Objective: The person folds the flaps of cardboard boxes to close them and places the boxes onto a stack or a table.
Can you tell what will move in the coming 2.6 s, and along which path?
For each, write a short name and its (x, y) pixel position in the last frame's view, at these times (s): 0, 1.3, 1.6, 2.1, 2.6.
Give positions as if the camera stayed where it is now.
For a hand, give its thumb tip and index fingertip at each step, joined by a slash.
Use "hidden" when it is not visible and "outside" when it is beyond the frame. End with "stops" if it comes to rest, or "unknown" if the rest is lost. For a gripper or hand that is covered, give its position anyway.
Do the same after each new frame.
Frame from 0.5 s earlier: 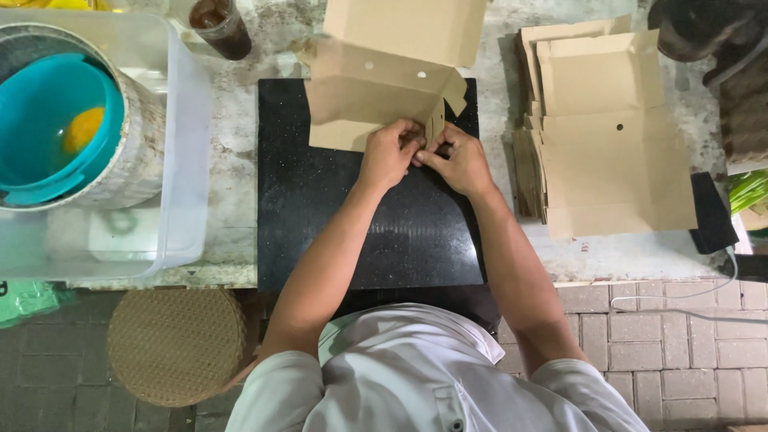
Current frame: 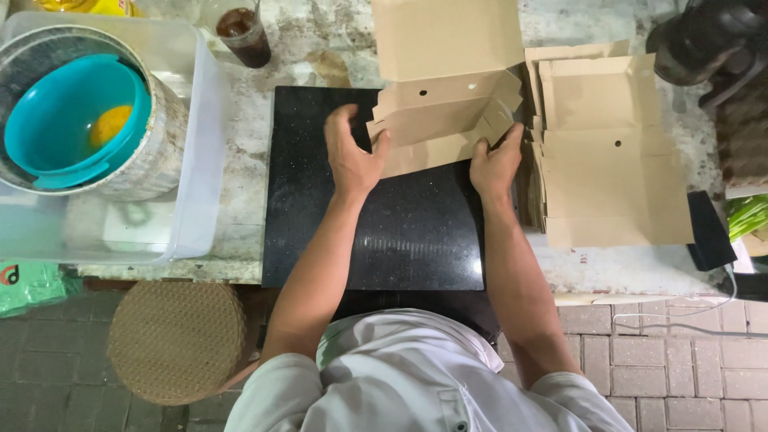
brown cardboard box with open lid: (446, 94) (468, 71) (477, 79) (479, 81) (429, 73)
left hand: (383, 132)/(355, 107) (422, 152)/(417, 132) (424, 153)/(421, 133) (424, 157)/(428, 143) (389, 143)/(387, 143)
right hand: (485, 142)/(501, 128) (436, 153)/(435, 143) (434, 154)/(428, 153) (426, 159)/(426, 148) (436, 158)/(426, 142)

